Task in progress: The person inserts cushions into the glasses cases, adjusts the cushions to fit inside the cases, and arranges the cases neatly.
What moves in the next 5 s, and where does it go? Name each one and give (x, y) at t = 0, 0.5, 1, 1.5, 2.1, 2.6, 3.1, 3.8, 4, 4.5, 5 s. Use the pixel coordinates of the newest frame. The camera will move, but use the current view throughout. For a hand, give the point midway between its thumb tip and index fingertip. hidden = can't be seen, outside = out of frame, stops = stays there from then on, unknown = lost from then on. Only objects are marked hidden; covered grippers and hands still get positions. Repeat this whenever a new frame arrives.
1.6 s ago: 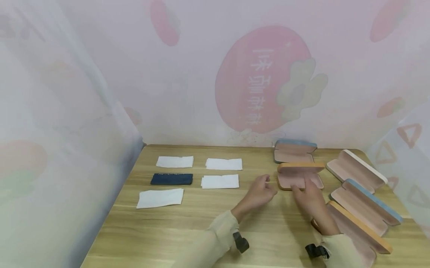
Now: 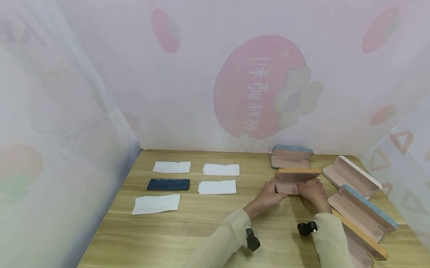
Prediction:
orange glasses case: (297, 181) (297, 181) (293, 183) (287, 185) (281, 190) (279, 193) (278, 194) stops
left hand: (276, 186) (278, 186) (271, 192) (266, 193) (256, 198) (256, 201) (256, 202) (236, 193) (225, 190) (204, 188) (193, 186)
right hand: (299, 180) (298, 181) (294, 182) (289, 184) (283, 189) (281, 193) (281, 195) (287, 197) (280, 192) (231, 201) (219, 194)

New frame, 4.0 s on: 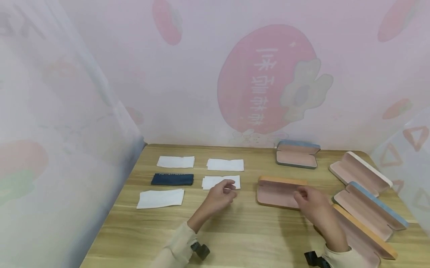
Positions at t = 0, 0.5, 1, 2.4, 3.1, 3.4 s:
left hand: (228, 186) (208, 184) (196, 181) (197, 184) (197, 182) (199, 179)
right hand: (285, 190) (235, 198) (223, 190) (231, 182) stops

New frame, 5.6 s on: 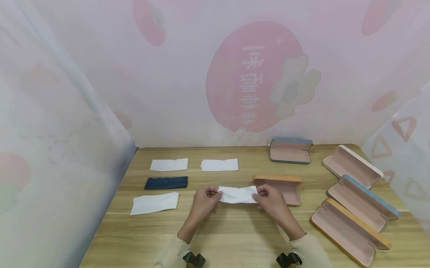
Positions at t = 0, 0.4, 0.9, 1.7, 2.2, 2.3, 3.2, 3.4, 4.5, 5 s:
folded white cloth: (238, 194) (250, 196) (264, 192) (273, 192) (275, 193) stops
left hand: (213, 191) (225, 192) (238, 189) (247, 188) (249, 189) (249, 189) (248, 192) (247, 192) (243, 175) (245, 174)
right hand: (246, 193) (257, 193) (272, 191) (282, 190) (284, 191) (284, 192) (287, 194) (286, 196) (290, 179) (289, 180)

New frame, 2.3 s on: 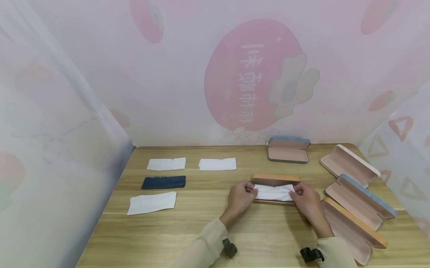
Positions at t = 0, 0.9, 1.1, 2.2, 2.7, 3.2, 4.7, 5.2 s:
left hand: (247, 189) (246, 191) (246, 191) (241, 175) (243, 174) (244, 176) (244, 187) (244, 188)
right hand: (282, 191) (285, 193) (284, 195) (289, 178) (288, 180) (288, 180) (286, 187) (286, 189)

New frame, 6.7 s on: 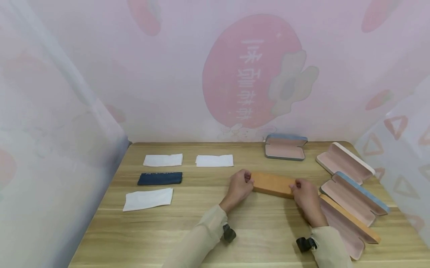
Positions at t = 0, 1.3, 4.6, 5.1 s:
orange glasses case: (346, 226) (346, 226) (340, 227) (325, 223)
left hand: (244, 177) (245, 171) (305, 213) (291, 211)

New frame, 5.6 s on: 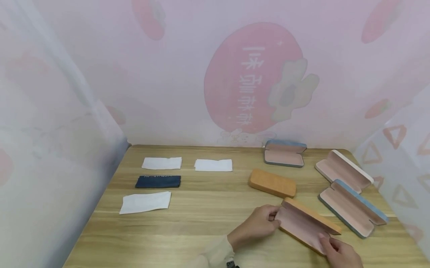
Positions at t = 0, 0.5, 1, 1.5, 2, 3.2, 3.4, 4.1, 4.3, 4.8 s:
orange glasses case: (307, 226) (294, 221) (273, 214) (257, 208) (240, 203) (215, 195) stops
left hand: (273, 214) (259, 212) (241, 206) (227, 204) (210, 201) (185, 194) (179, 191) (180, 168) (182, 165) (185, 165)
right hand: (314, 236) (300, 229) (280, 230) (262, 223) (245, 219) (225, 203) (233, 192) (233, 163) (231, 161) (226, 165)

